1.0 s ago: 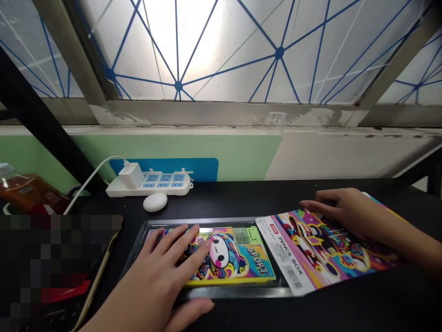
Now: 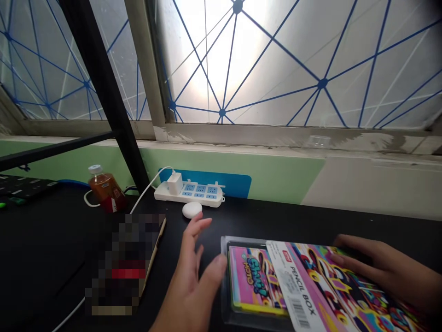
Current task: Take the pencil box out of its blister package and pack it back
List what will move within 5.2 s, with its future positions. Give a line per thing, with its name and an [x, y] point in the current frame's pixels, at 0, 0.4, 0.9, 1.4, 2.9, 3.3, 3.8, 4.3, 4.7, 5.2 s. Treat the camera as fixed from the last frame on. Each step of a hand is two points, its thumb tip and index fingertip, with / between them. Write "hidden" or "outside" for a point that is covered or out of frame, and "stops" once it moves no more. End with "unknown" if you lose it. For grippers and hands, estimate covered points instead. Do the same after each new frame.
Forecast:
colorful cartoon pencil box: [266, 279] hidden hidden hidden [276, 269] [278, 264] [282, 265] [250, 259] [228, 255] [235, 252]
printed cardboard backing card: [340, 290] [319, 286] [309, 277] [298, 268] [272, 231] [284, 229] [289, 246] [274, 256] [299, 256] [308, 254]
clear plastic blister tray: [256, 281] [235, 272] hidden hidden [276, 269] [279, 264] [281, 267] [252, 270] [229, 272] [237, 264]
left hand: [217, 250]/[211, 226] [228, 248]/[214, 232] [222, 250]/[213, 232] [223, 238]/[211, 224] [219, 277]/[242, 245] [235, 276]/[227, 222] [229, 261]/[239, 251] [235, 286]/[235, 238] [235, 283]/[235, 238] [239, 289]/[233, 242]

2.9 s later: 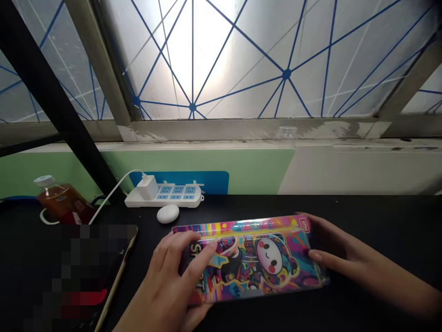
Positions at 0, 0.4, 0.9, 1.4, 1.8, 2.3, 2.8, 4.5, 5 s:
colorful cartoon pencil box: [250, 264] [251, 259] [255, 260] [224, 259] [203, 257] [211, 253] [236, 247] [243, 243] [236, 247]
printed cardboard backing card: [245, 226] [255, 222] [260, 239] [248, 251] [274, 245] [280, 243] [313, 238] hidden [267, 306]
clear plastic blister tray: [250, 264] [252, 259] [255, 262] [226, 270] [203, 277] [212, 266] [238, 252] [252, 244] [243, 243]
left hand: [193, 283]/[212, 246] [207, 281]/[195, 225] [198, 268]/[206, 256] [210, 290]/[209, 239] [210, 286]/[210, 238] [214, 292]/[209, 242] [213, 293]/[206, 242] [204, 273]/[205, 239] [206, 278]/[207, 240]
right hand: [306, 246]/[293, 215] [313, 254]/[305, 225] [322, 263]/[310, 232] [304, 277]/[282, 237] [321, 260]/[298, 241] [305, 265]/[283, 237] [304, 265]/[283, 236] unknown

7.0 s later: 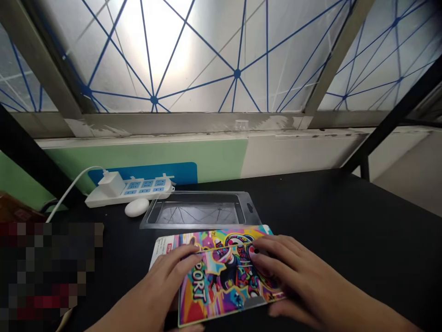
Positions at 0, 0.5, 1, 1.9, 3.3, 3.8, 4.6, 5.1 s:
colorful cartoon pencil box: [238, 279] [225, 262] [229, 256] [229, 256] [231, 269] [233, 271] [223, 253] [225, 253]
left hand: [191, 314]/[201, 259] [181, 292]/[185, 233] [185, 291]/[178, 227] [185, 301]/[189, 246] [198, 318]/[186, 230] [199, 307]/[179, 221] [185, 288]/[176, 222] [187, 286]/[175, 221]
right hand: [269, 313]/[250, 258] [256, 284]/[238, 236] [267, 246]/[260, 224] [262, 249]/[260, 226] [222, 240]/[221, 249] [239, 242]/[230, 243] [247, 245]/[240, 215] [258, 273]/[238, 220]

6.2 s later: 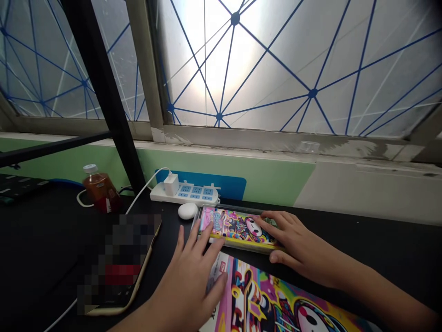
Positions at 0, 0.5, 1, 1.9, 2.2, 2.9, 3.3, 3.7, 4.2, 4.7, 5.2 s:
colorful cartoon pencil box: [240, 229] [236, 231] [228, 236] [227, 258] [225, 257] [226, 256] [225, 256] [225, 254] [229, 256] stops
printed cardboard backing card: [283, 309] [274, 307] outside [372, 298] [353, 295] [384, 306] [401, 302] [393, 295] [381, 292] [381, 294] [324, 281]
clear plastic blister tray: [240, 232] [243, 233] [229, 239] [228, 264] [225, 262] [227, 261] [226, 260] [226, 258] [229, 260] [231, 264] [223, 263]
left hand: [219, 269]/[225, 240] [229, 277]/[228, 238] [226, 271]/[220, 235] [230, 295]/[222, 260] [228, 296]/[223, 257] [224, 294]/[238, 257] [225, 293]/[236, 256] [224, 292]/[239, 255] [226, 299]/[242, 259] [235, 306]/[249, 265] [252, 310]/[257, 254]
right hand: [264, 255]/[251, 220] outside/[264, 280] [304, 321]/[310, 309] [332, 253]/[350, 271] [319, 251]/[333, 267] [296, 248]/[298, 258] [305, 244]/[304, 254] [304, 237]/[305, 248] [300, 237]/[300, 246] [291, 239]/[291, 245] [246, 236]/[255, 235]

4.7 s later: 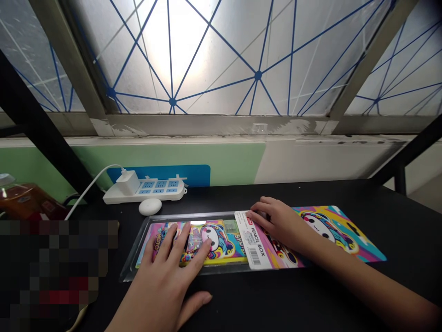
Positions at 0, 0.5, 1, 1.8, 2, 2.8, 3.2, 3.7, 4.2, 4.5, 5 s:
colorful cartoon pencil box: [195, 243] [188, 242] [155, 250] hidden hidden [218, 228] [215, 232] [224, 241] [225, 237] [227, 229] [232, 244]
printed cardboard backing card: [305, 237] [268, 238] [234, 238] [241, 241] [234, 243] [225, 250] [225, 256] [224, 212] [226, 205] [227, 216] [234, 226]
clear plastic blister tray: [197, 246] [184, 249] [149, 254] hidden hidden [218, 230] [217, 235] [225, 241] [225, 237] [227, 232] [232, 247]
left hand: [201, 283]/[211, 243] [212, 281]/[212, 232] [126, 212]/[128, 197] [161, 235]/[162, 222] [164, 236]/[163, 223] [152, 230]/[153, 218] [180, 259]/[178, 218] [182, 267]/[189, 227] [190, 263]/[173, 211] [182, 254]/[166, 211] [183, 254]/[186, 244]
right hand: [248, 211]/[250, 216] [209, 217]/[219, 215] [219, 227]/[219, 209] [274, 202]/[273, 196] unknown

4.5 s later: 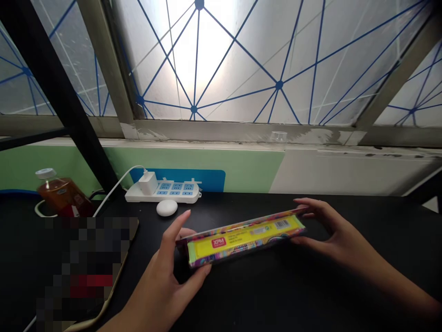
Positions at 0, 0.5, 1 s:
colorful cartoon pencil box: [245, 238] [250, 254] hidden
printed cardboard backing card: [245, 224] [252, 236] [250, 241]
clear plastic blister tray: [245, 241] [250, 257] hidden
left hand: [201, 259]/[186, 214] [200, 259]/[204, 248] [213, 288]/[218, 239]
right hand: [294, 237]/[293, 203] [302, 247]/[293, 233] [264, 283]/[246, 236]

